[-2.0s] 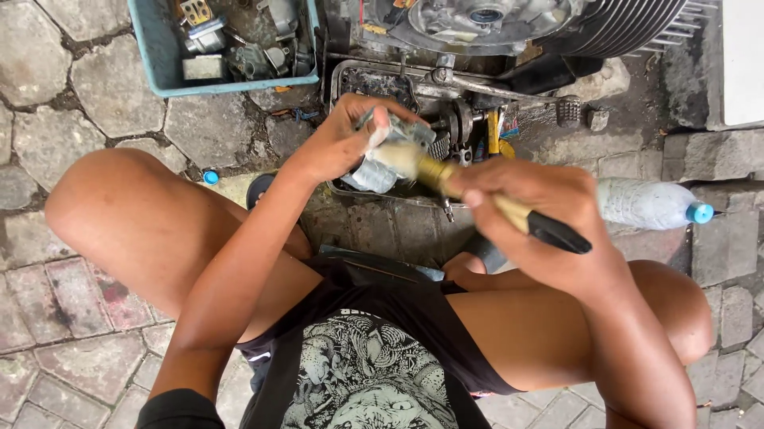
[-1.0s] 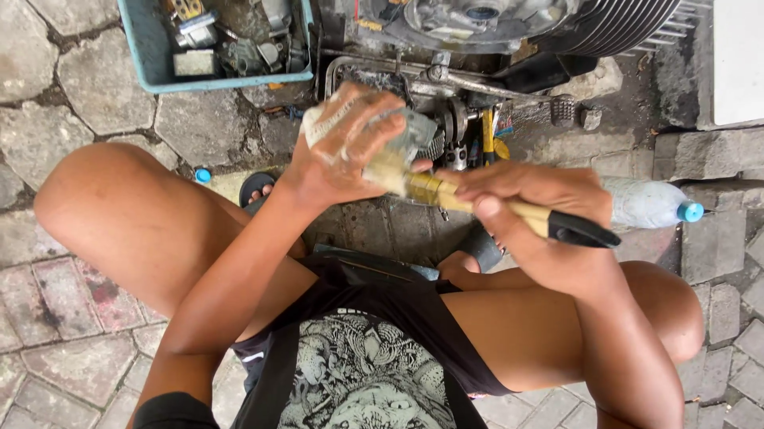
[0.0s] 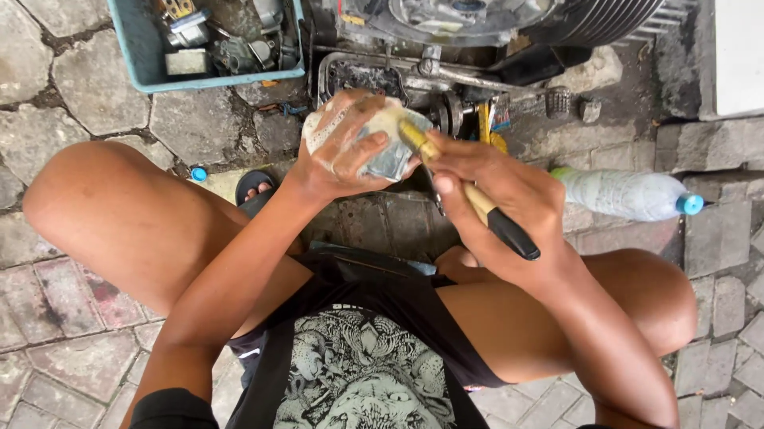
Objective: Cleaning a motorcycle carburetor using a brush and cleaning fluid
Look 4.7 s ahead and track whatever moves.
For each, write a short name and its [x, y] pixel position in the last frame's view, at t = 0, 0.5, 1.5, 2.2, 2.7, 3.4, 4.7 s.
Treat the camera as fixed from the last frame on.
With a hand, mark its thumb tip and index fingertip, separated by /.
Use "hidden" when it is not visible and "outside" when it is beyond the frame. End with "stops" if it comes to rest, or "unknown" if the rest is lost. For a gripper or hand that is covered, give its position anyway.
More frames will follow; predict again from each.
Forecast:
silver metal carburetor body: [384, 141] [382, 139] [382, 139] [365, 154] [365, 149] [369, 157] [333, 84]
wooden paintbrush with black handle tip: [460, 182] [466, 171] [486, 175] [476, 196] [472, 240] [490, 187] [404, 174]
left hand: [405, 156]/[379, 136] [424, 153]/[383, 136] [381, 104]/[386, 83] [368, 118]/[388, 99] [379, 106]/[400, 120] [399, 110]/[429, 143] [295, 42]/[374, 40]
right hand: [443, 178]/[432, 169] [454, 179]/[445, 162] [469, 177]/[462, 175] [457, 206]/[450, 197] [446, 241]/[435, 237] [472, 189]/[466, 186] [397, 205]/[388, 182]

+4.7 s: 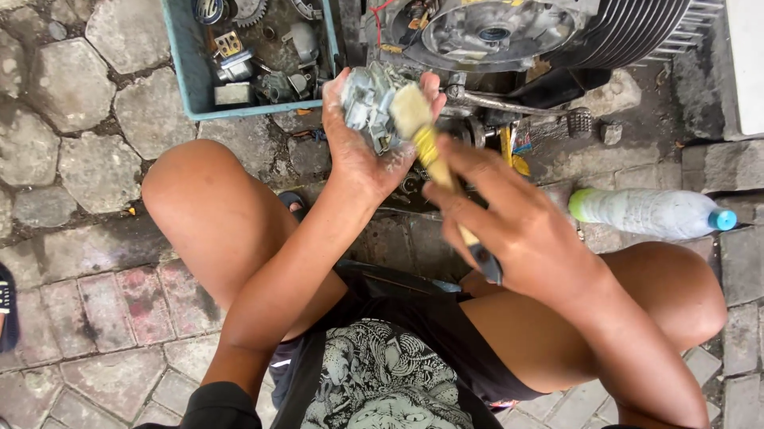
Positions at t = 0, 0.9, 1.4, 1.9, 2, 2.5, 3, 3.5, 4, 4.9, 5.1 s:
silver metal carburetor body: [375, 107] [393, 104] [388, 85] [402, 93] [415, 98] [437, 118] [433, 124] [444, 128] [457, 124] [461, 116] [453, 119]
wooden paintbrush with black handle tip: [445, 181] [474, 179] [521, 173] [561, 153] [576, 152] [567, 174] [540, 183] [505, 200] [571, 168] [470, 181] [439, 194]
left hand: [344, 72]/[411, 69] [361, 66]/[395, 79] [325, 54]/[397, 42] [369, 44]/[415, 56] [422, 87]/[438, 76] [451, 161]/[440, 64] [443, 166]/[431, 75] [458, 182]/[457, 87] [454, 137]/[432, 70] [375, 121]/[399, 56] [376, 91]/[456, 77]
right hand: [438, 211]/[431, 188] [459, 212]/[461, 196] [504, 184]/[490, 179] [557, 163]/[544, 156] [575, 164]/[569, 151] [552, 178]/[543, 175] [530, 198]/[523, 186] [490, 210]/[485, 193] [558, 161]/[545, 156] [457, 191]/[456, 177] [438, 199]/[427, 187]

